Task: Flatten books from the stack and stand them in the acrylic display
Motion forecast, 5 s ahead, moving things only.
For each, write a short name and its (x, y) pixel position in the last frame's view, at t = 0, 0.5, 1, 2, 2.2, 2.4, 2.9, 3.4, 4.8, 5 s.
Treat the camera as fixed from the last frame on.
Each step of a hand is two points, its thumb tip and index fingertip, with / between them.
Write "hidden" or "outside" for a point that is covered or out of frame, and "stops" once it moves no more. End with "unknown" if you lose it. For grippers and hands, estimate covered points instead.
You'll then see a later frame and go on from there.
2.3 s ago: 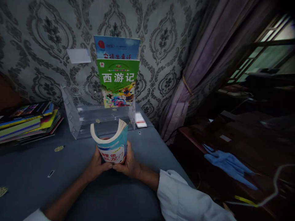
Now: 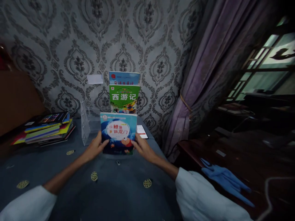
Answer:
teal carp storybook: (118, 133) (126, 88) (126, 95) (123, 102) stops
left hand: (109, 138)/(106, 134) (115, 96)/(110, 87) (115, 102)/(112, 94) (113, 103)/(111, 99) (112, 102)/(111, 100) (113, 102)/(111, 101) (112, 102)/(111, 100) (113, 102)/(111, 101) (75, 126)/(76, 120) (63, 123)/(55, 117)
right hand: (131, 140)/(131, 140) (136, 96)/(136, 94) (135, 102)/(135, 99) (136, 106)/(135, 102) stops

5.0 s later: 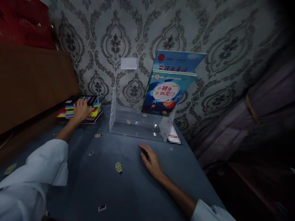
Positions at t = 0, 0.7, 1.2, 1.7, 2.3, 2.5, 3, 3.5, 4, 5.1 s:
black glossy book: (79, 99) (80, 99) (80, 100) (78, 102) (79, 104) (79, 104) (78, 109) (78, 112) (80, 117) (84, 128)
left hand: (94, 107)/(87, 100) (94, 106)/(88, 103) (90, 106)/(88, 106) (91, 109)/(86, 103) (82, 113)/(83, 107) (83, 112)/(82, 105) (75, 120)/(82, 110) (74, 126)/(83, 114) (75, 130)/(84, 120) (76, 142)/(88, 130)
right hand: (141, 153)/(137, 145) (141, 152)/(137, 148) (141, 153)/(137, 149) (141, 152)/(136, 149) (140, 153)/(136, 150) stops

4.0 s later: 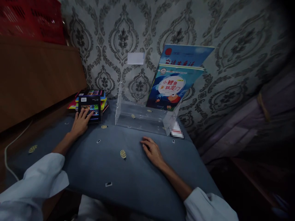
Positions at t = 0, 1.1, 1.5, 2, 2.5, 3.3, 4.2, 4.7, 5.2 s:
black glossy book: (89, 109) (93, 119) (94, 124) (97, 133) (108, 145) (138, 152) stops
left hand: (85, 121)/(93, 112) (85, 131)/(96, 121) (85, 137)/(97, 127) (86, 144)/(98, 135) (92, 157)/(108, 148) (133, 176)/(141, 156) (133, 138)/(136, 134) (136, 140)/(140, 135) (141, 141)/(144, 136)
right hand: (143, 145)/(138, 143) (143, 145)/(138, 143) (143, 145)/(138, 143) (143, 145)/(138, 143) (143, 145)/(138, 143) (150, 143)/(145, 139) (146, 144)/(144, 138) stops

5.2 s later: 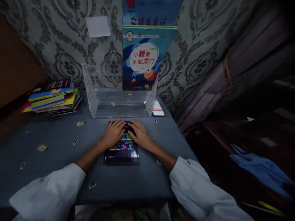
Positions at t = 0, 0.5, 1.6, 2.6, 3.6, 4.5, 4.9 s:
left hand: (123, 129)/(126, 123) (124, 129)/(127, 123) (124, 129)/(127, 123) (116, 126)/(119, 124) (117, 126)/(121, 123) stops

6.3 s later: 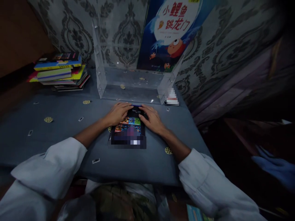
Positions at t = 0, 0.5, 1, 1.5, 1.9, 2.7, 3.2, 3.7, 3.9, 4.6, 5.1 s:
left hand: (127, 111)/(134, 107) (127, 111)/(133, 107) (128, 111)/(134, 108) (131, 111)/(137, 109) (132, 111)/(137, 108) (134, 112)/(138, 108) (137, 112)/(140, 111) (137, 112)/(141, 109) (126, 107)/(133, 107) (123, 106)/(130, 107) (134, 109)/(142, 109)
right hand: (139, 115)/(137, 108) (139, 114)/(137, 107) (139, 114)/(138, 108) (138, 115)/(136, 111) (138, 115)/(136, 110) (139, 115)/(137, 110) (141, 115)/(138, 110) (141, 115)/(138, 110) (141, 114)/(138, 110) (146, 111)/(141, 106) (147, 112)/(143, 104)

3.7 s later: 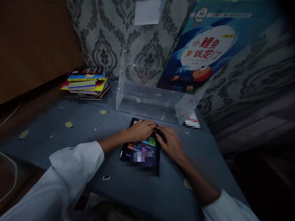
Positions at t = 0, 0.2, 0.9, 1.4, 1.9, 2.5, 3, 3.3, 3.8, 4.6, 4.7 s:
left hand: (152, 131)/(157, 128) (142, 123)/(148, 124) (139, 122)/(144, 124) (149, 127)/(158, 127) (151, 130)/(160, 131) (159, 141)/(160, 130) (158, 133)/(161, 127) (157, 131)/(162, 126) (158, 132)/(161, 129) (158, 133)/(161, 133) (157, 134)/(161, 133)
right hand: (156, 134)/(154, 128) (156, 134)/(154, 128) (163, 131)/(158, 125) (164, 132)/(159, 122) (166, 133)/(160, 122) (165, 133)/(159, 123) (166, 133)/(160, 121) (165, 133)/(160, 122) (165, 136)/(161, 124) (166, 136)/(160, 127) (166, 136)/(160, 128)

